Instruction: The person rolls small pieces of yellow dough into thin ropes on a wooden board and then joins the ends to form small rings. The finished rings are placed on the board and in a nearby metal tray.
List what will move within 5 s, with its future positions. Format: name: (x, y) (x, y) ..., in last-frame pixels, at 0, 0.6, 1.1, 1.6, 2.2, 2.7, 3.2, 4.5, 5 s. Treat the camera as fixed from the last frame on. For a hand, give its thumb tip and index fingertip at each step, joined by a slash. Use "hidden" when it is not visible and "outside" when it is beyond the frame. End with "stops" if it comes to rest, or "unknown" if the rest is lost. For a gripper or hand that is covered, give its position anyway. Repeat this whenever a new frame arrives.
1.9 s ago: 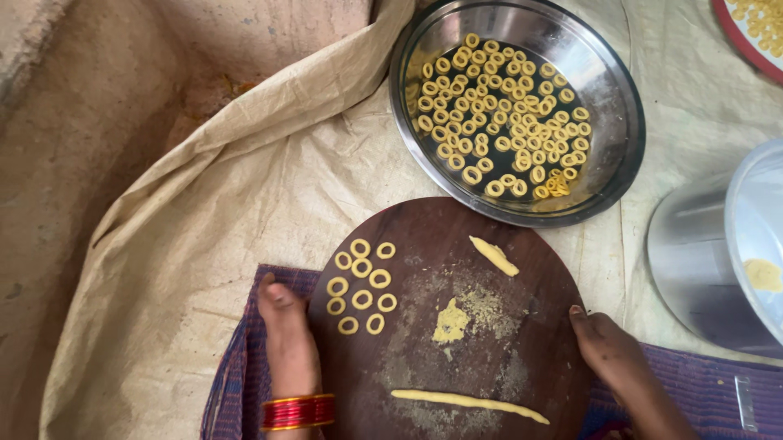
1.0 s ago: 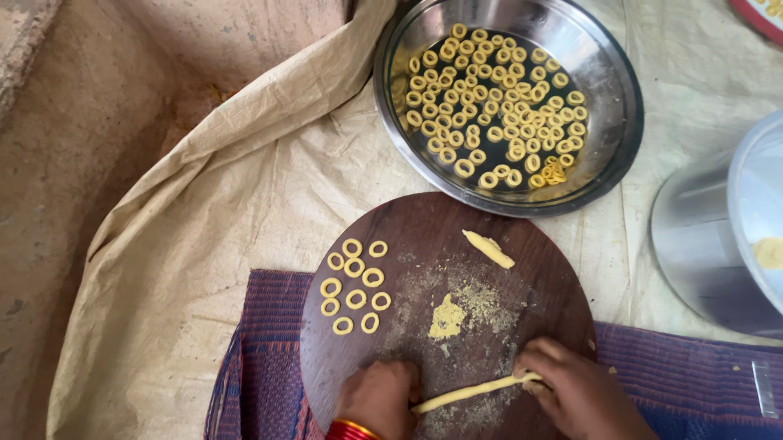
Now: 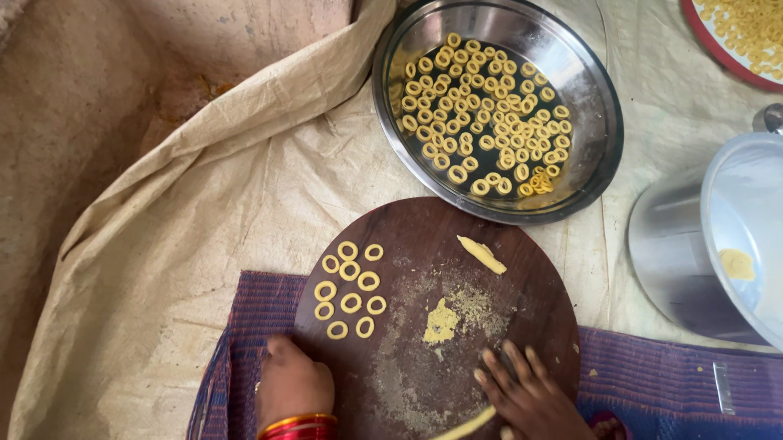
long yellow dough rope: (467, 427) (482, 416) (462, 356) (462, 373) (451, 374) (446, 398) (448, 415) (517, 403) (513, 399)
left hand: (304, 360)/(282, 349) (299, 359)/(287, 339) (289, 353)/(282, 332) (296, 363)/(285, 336) (301, 343)/(294, 341) (269, 310)/(305, 355) (232, 320)/(278, 329) (275, 304)/(298, 350) (288, 322)/(286, 328)
right hand: (488, 412)/(480, 363) (497, 410)/(497, 355) (381, 343)/(389, 290) (370, 362)/(384, 307) (351, 370)/(357, 318) (342, 405)/(344, 360) (325, 437)/(322, 392) (399, 415)/(415, 389) (430, 397)/(440, 378)

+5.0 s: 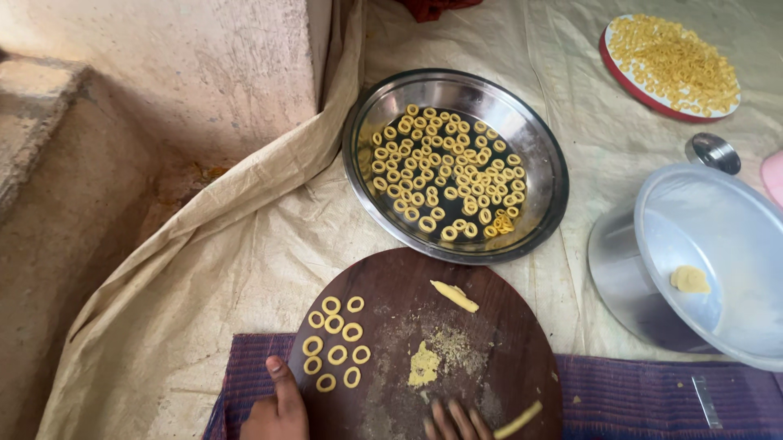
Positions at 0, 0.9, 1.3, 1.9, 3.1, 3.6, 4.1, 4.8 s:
long yellow dough rope: (507, 429) (462, 430) (487, 438) (487, 429) (464, 409) (453, 412) (482, 437) (528, 412)
left hand: (285, 376)/(284, 383) (289, 369)/(286, 385) (285, 375)/(275, 394) (282, 382)/(280, 360) (296, 389)/(287, 359) (301, 399)/(294, 361) (291, 357)/(294, 389) (290, 352)/(293, 392)
right hand: (425, 434)/(431, 413) (465, 407)/(458, 359) (483, 433)/(479, 391) (494, 419)/(495, 368) (533, 387)/(526, 331) (452, 380)/(447, 332) (473, 437)/(467, 394) outside/(459, 413)

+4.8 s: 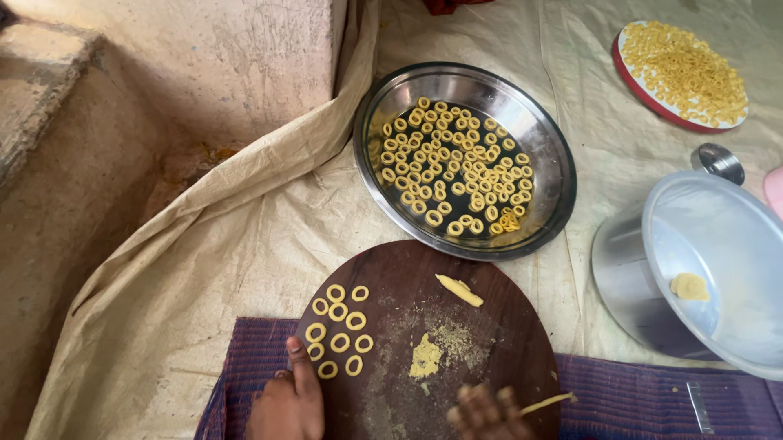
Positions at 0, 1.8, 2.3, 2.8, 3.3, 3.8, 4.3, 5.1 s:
long yellow dough rope: (529, 409) (511, 429) (452, 387) (450, 389) (476, 430) (459, 423) (439, 404) (457, 431)
left hand: (292, 339)/(292, 380) (279, 338)/(297, 383) (264, 341)/(279, 376) (254, 343)/(227, 372) (247, 344)/(239, 365) (232, 352)/(229, 365) (203, 359)/(229, 372) (181, 380)/(177, 360)
right hand: outside/(460, 408) outside/(420, 427) (357, 393)/(357, 342) (354, 396)/(356, 338) outside/(332, 431) outside/(320, 406) (314, 429)/(314, 384) outside/(294, 433)

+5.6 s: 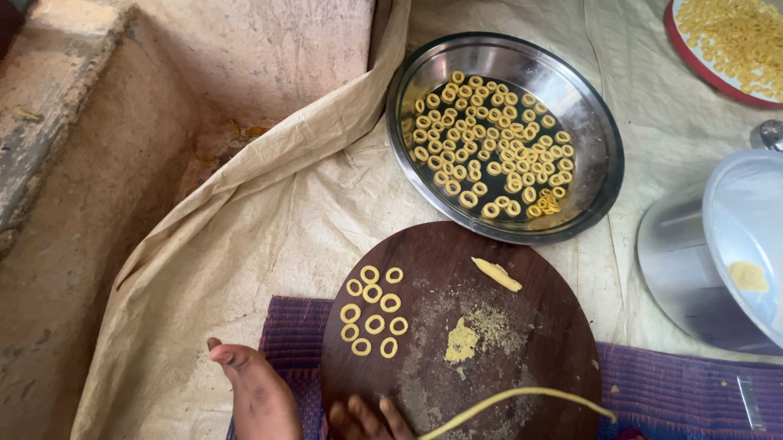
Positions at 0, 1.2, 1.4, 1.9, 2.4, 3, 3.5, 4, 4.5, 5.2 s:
long yellow dough rope: (480, 407) (482, 377) (466, 349) (467, 345) (481, 376) (466, 345) (458, 346) (460, 346) (473, 348) (498, 351)
left hand: (219, 355)/(212, 338) (280, 321)/(245, 330) (286, 313)/(249, 329) (287, 316)/(247, 326) (296, 315)/(253, 325) (304, 311)/(258, 323) (301, 312)/(254, 322) (302, 314)/(256, 321) (369, 408)/(357, 398) outside/(380, 433)
right hand: outside/(324, 416) (442, 378)/(441, 326) (432, 351)/(441, 294) (429, 339)/(432, 284) (524, 363)/(538, 316) (521, 350)/(528, 303) (540, 327)/(549, 284) (625, 302)/(608, 277) (572, 363)/(575, 348) (619, 391)/(623, 379)

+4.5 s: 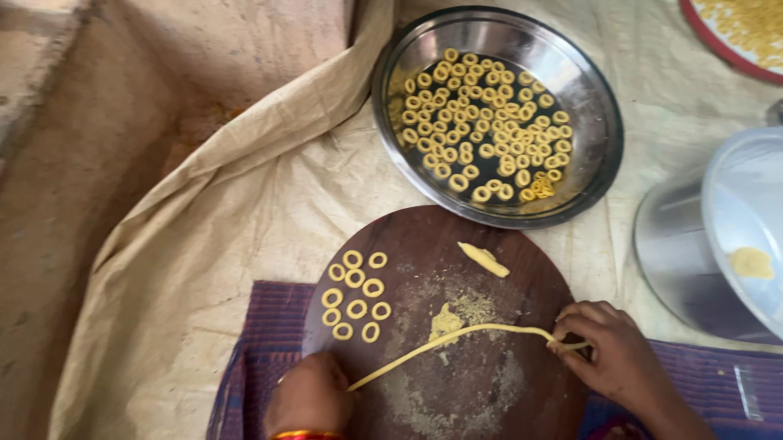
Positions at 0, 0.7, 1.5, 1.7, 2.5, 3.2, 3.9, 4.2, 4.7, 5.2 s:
long yellow dough rope: (458, 332) (482, 336) (477, 350) (470, 360) (469, 338) (474, 360) (478, 363) (487, 377) (518, 362) (520, 359)
left hand: (349, 389)/(338, 379) (368, 420)/(358, 413) (355, 406)/(332, 409) outside/(347, 430) (471, 373)/(474, 366) (460, 349)/(469, 344) (475, 342)/(479, 326) (479, 353)/(496, 334) (479, 341)/(483, 332) (466, 330)/(472, 327)
right hand: (555, 349)/(558, 333) (602, 377)/(608, 365) (603, 346)/(574, 370) (596, 356)/(592, 363) (494, 370)/(487, 350) (488, 352)/(481, 338) (491, 362)/(483, 351) (497, 362)/(484, 351) (555, 330)/(538, 328) (559, 319)/(542, 315)

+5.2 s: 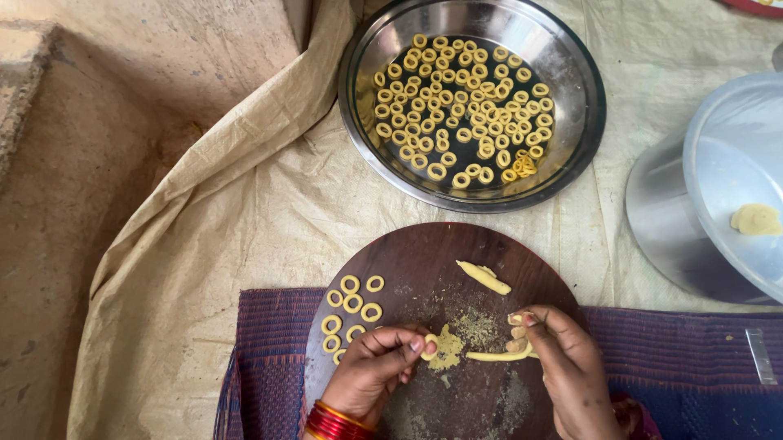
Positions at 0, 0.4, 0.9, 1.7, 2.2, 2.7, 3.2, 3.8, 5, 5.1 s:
long yellow dough rope: (508, 357) (497, 365) (496, 371) (494, 374) (494, 377) (487, 386) (481, 353) (491, 351) (490, 367) (490, 368)
small yellow dough ring: (429, 347) (452, 360) (450, 359) (375, 311) (388, 310) stops
left hand: (420, 345)/(429, 340) (444, 362)/(445, 361) (443, 366)/(446, 361) (380, 324)/(380, 313) (386, 320)/(384, 309) (457, 359)/(458, 347) (438, 356)/(447, 339) (453, 379)/(459, 372) (452, 357)/(456, 336) (452, 360)/(458, 337)
right hand: (530, 322)/(514, 317) (523, 325)/(506, 322) (523, 327)/(507, 323) (514, 331)/(499, 330) (511, 335)/(494, 335) (503, 332)/(473, 343) (490, 359)/(479, 341) (498, 359)/(483, 336) (473, 378)/(464, 355) (475, 375)/(466, 354)

